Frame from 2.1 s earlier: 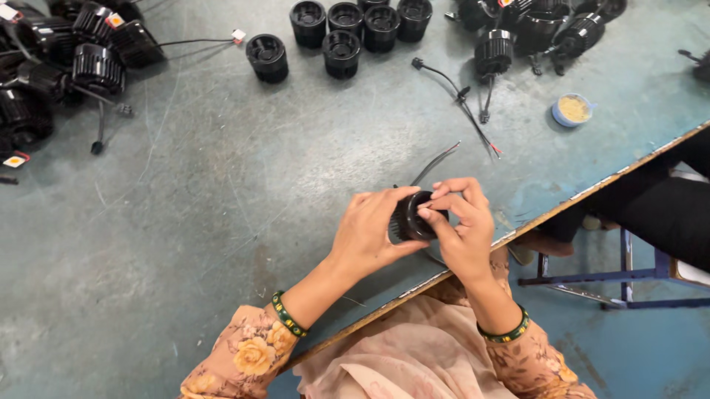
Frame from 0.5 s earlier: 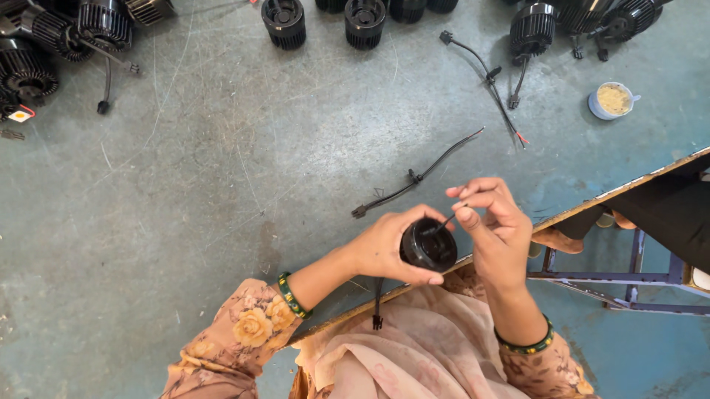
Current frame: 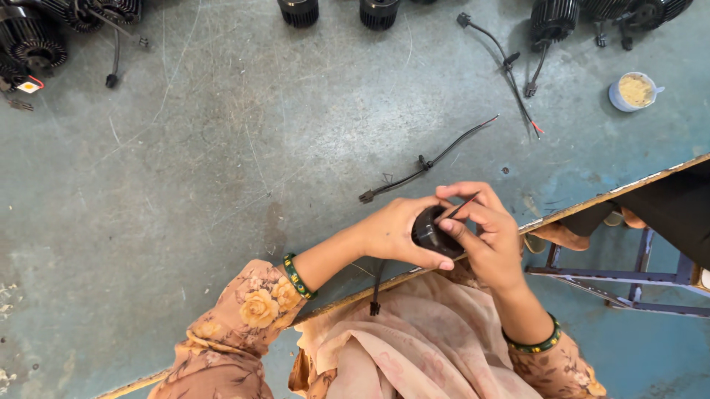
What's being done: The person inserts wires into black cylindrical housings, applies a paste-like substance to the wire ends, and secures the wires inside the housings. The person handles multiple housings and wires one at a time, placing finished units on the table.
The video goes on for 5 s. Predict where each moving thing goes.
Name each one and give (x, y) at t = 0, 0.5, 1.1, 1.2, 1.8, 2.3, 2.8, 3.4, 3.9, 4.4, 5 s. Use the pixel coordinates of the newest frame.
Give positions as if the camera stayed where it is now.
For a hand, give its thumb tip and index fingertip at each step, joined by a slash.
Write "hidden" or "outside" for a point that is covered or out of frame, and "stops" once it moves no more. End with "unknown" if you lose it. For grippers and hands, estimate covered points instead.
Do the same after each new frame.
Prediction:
black finned cylindrical housing: (437, 232) (452, 239) (419, 217) (415, 220) (432, 260) (402, 248) (499, 222) (668, 159) (682, 154) (688, 154) (692, 157)
black wire with connector: (457, 209) (486, 217) (444, 201) (443, 203) (476, 231) (431, 204) (505, 171) (676, 124) (678, 123) (684, 126) (685, 128)
left hand: (444, 269)/(455, 213) (456, 267)/(472, 230) (426, 248)/(428, 214) (425, 248)/(427, 220) (438, 288)/(454, 254) (413, 269)/(421, 234) (511, 247)/(500, 204) (658, 200)/(666, 131) (675, 192)/(668, 123) (684, 194)/(673, 126) (686, 197)/(677, 127)
right hand: (444, 225)/(445, 223) (609, 143)/(623, 127) (430, 209)/(429, 207) (426, 208)/(426, 205) (509, 209)/(503, 207) (476, 202)/(496, 190) (505, 179)/(509, 167) (667, 104)/(670, 100) (666, 104)/(668, 103) (672, 113)/(678, 107) (675, 117)/(680, 111)

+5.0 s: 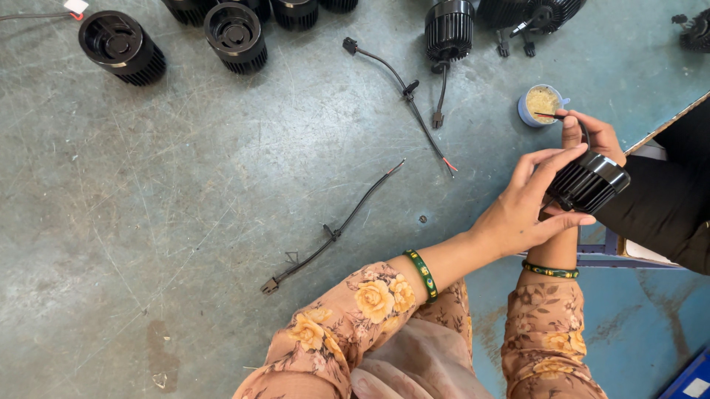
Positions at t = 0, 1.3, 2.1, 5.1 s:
black finned cylindrical housing: (589, 183) (592, 181) (560, 169) (503, 29)
black wire with connector: (585, 132) (587, 133) (605, 123) hidden
left hand: (589, 225)/(572, 152) (594, 224)/(577, 152) (574, 202)/(571, 135) unknown
right hand: (574, 122)/(578, 113) (567, 135)/(572, 117) (613, 150)/(608, 137) unknown

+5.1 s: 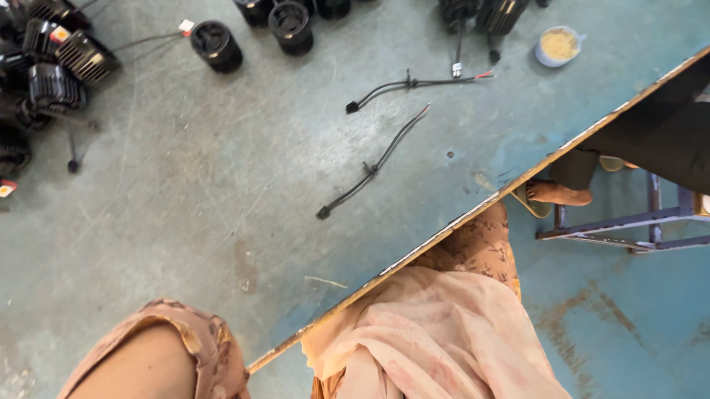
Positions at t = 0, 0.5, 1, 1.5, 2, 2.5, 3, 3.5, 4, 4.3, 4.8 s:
black finned cylindrical housing: (291, 28) (291, 28) (291, 28) (292, 28) (308, 105) (365, 188) (370, 185) (368, 190) (369, 195) (370, 200) (371, 201)
black wire with connector: (410, 82) (410, 82) (410, 82) (410, 82) (410, 82) (410, 82) (418, 106) (532, 73) (701, 24) (690, 23) (684, 26)

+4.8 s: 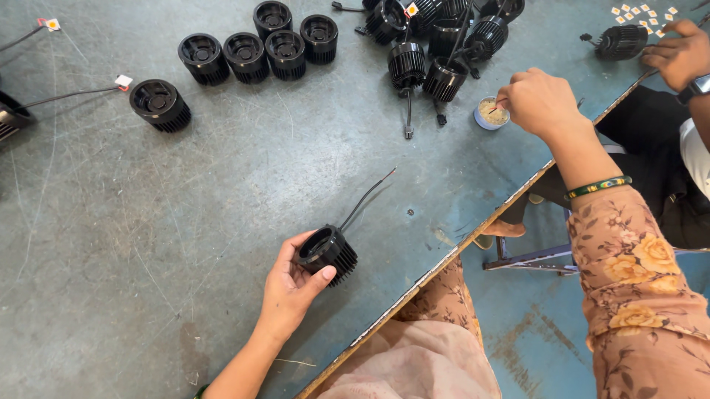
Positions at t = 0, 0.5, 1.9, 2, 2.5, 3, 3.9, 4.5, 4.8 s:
black finned cylindrical housing: (327, 255) (328, 255) (329, 255) (329, 255) (329, 254) (311, 258) (270, 215) stops
black wire with connector: (579, 105) (588, 102) (576, 86) (574, 86) (576, 86) (522, 204) (355, 317) (347, 318) (325, 337)
left hand: (331, 269)/(319, 236) (331, 268)/(320, 235) (335, 270)/(322, 236) (335, 270)/(322, 236) (335, 270)/(322, 236) (329, 273)/(294, 226) (338, 239)/(333, 233) (339, 247)/(336, 240) (336, 248)/(328, 245)
right hand: (506, 104)/(501, 103) (511, 102)/(507, 102) (510, 117)/(510, 117) (510, 117)/(509, 117) (512, 115)/(510, 115) (479, 142)/(477, 131) (360, 229)/(355, 219) (357, 240)/(354, 235) (349, 249)/(344, 241)

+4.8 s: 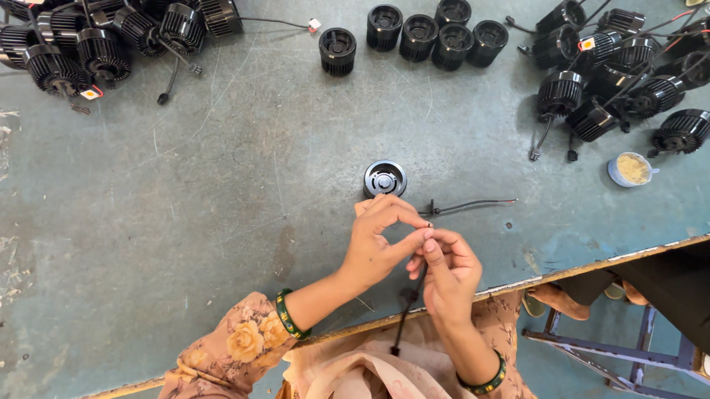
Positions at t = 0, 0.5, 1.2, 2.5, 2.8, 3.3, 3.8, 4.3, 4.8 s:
black finned cylindrical housing: (385, 181) (385, 181) (394, 186) (392, 195) (395, 194) (395, 193) (391, 189) (400, 192) (382, 181)
black wire with connector: (410, 295) (440, 283) (429, 283) (433, 284) (433, 281) (444, 294) (431, 270) (420, 215) (417, 209)
left hand: (425, 234)/(419, 228) (396, 206)/(377, 153) (369, 169)/(403, 182) (369, 184)/(394, 188) (373, 190)/(396, 186) (378, 191)/(394, 184) (389, 197)/(383, 167) (403, 206)/(390, 170) (390, 185)/(372, 162)
right hand: (431, 242)/(427, 234) (464, 229)/(459, 224) (421, 222)/(423, 216) (408, 225)/(408, 227) (411, 220)/(410, 222) (410, 214)/(414, 213) (408, 219)/(403, 211) (411, 218)/(426, 212) (401, 203)/(417, 205)

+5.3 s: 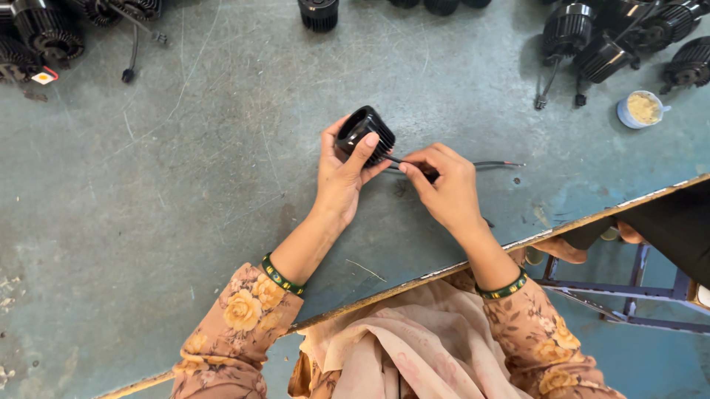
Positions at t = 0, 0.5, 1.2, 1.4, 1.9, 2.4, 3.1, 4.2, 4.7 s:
black finned cylindrical housing: (365, 136) (376, 139) (382, 149) (379, 149) (369, 154) (372, 160) (365, 159) (383, 169) (392, 184)
black wire with connector: (416, 167) (425, 188) (422, 193) (422, 198) (419, 230) (405, 227) (396, 222) (408, 230) (411, 237)
left hand: (371, 138)/(354, 119) (362, 136)/(381, 128) (357, 134)/(394, 142) (361, 140)/(390, 140) (363, 146)/(386, 145) (370, 152)/(394, 152) (369, 152)/(378, 140) (401, 177)/(389, 146) (407, 188)/(399, 160)
right hand: (404, 166)/(407, 160) (411, 177)/(419, 177) (409, 188)/(418, 189) (406, 187)/(418, 191) (396, 191)/(394, 195) (384, 190)/(390, 192) (390, 201)/(390, 199) (397, 207)/(397, 210) (400, 213)/(401, 220)

